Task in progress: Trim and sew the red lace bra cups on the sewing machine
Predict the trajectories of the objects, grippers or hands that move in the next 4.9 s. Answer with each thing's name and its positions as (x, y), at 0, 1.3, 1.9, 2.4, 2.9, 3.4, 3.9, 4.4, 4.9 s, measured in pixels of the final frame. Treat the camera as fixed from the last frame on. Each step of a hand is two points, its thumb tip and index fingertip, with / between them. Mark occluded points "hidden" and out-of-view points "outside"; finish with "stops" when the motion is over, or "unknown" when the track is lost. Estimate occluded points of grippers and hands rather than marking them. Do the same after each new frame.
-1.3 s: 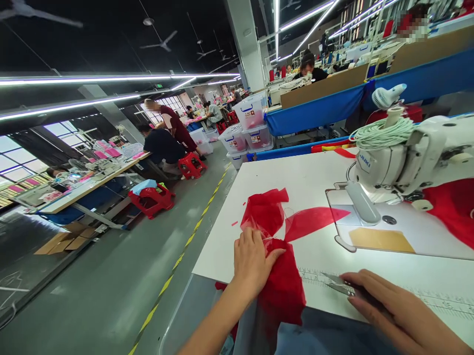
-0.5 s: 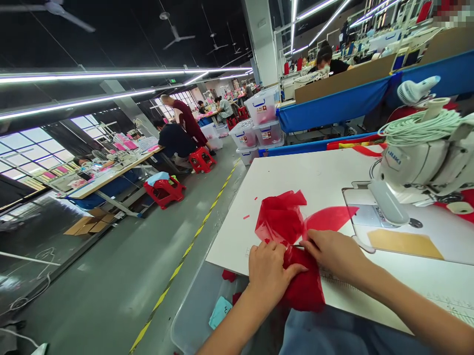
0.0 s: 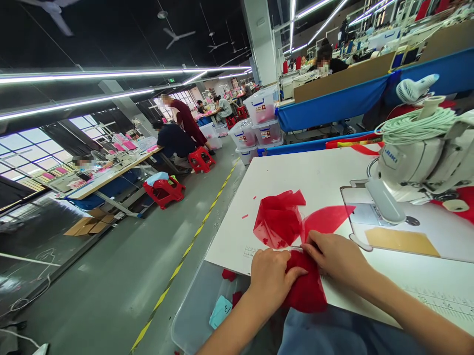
metal thread snips: (301, 248) outside (454, 268) (461, 260) outside outside outside outside (447, 279)
red lace bra cup: (304, 278) (433, 259) (396, 241) (391, 233) (396, 225) (401, 227) (403, 232) (390, 228) (357, 238)
left hand: (304, 268)/(288, 272) (423, 235)/(409, 223) (365, 211)/(360, 211) (357, 208)/(366, 203) (344, 207)/(359, 200) (350, 207)/(351, 201) (346, 213)/(350, 209) (358, 236)/(353, 257) (346, 253)/(345, 236)
right hand: (308, 243)/(314, 252) (448, 255)/(440, 251) (430, 269)/(450, 278) (427, 241)/(421, 249) (450, 233)/(464, 258) outside outside (437, 232)/(449, 250) (351, 281)/(346, 302)

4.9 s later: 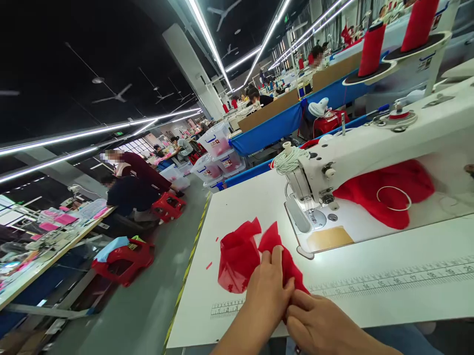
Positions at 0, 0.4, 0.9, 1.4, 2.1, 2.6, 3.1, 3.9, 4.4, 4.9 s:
metal thread snips: (346, 276) (331, 311) (326, 286) (331, 287) (350, 314) (367, 339) (316, 324) (350, 271) (422, 235) hidden
red lace bra cup: (285, 264) (283, 282) (302, 302) (301, 292) (304, 269) (305, 262) (291, 266) (267, 238) stops
red lace bra cup: (238, 257) (238, 257) (238, 257) (238, 257) (238, 257) (238, 257) (238, 262) (311, 291) (366, 268) (362, 265)
left hand: (291, 277)/(285, 261) (274, 258)/(273, 257) (293, 276)/(292, 280) (280, 259)/(285, 257) (277, 245)/(282, 240) (286, 244)/(293, 239) (228, 241)/(222, 244) (288, 270)/(286, 251) (320, 246)/(322, 247) (319, 248)/(318, 236)
right hand: (294, 311)/(295, 337) (313, 295)/(303, 296) (310, 278)/(296, 272) (326, 280)/(307, 267) (340, 327)/(322, 314) (353, 319)/(328, 297) (326, 302)/(293, 289) (326, 274)/(324, 274) (384, 237)/(386, 233) unknown

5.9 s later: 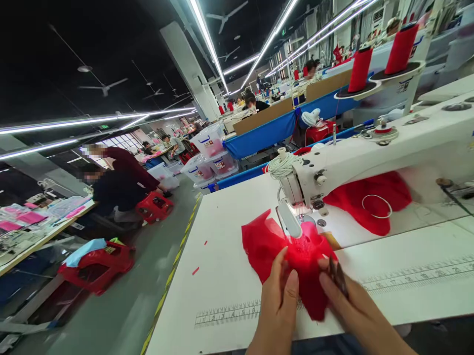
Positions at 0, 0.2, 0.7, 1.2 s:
metal thread snips: hidden (321, 320) (322, 287) (340, 274)
red lace bra cup: (310, 268) (302, 280) (288, 296) (308, 289)
left hand: (294, 268)/(290, 251) (294, 276)/(294, 262) (272, 250)/(277, 259) (280, 247)/(299, 253)

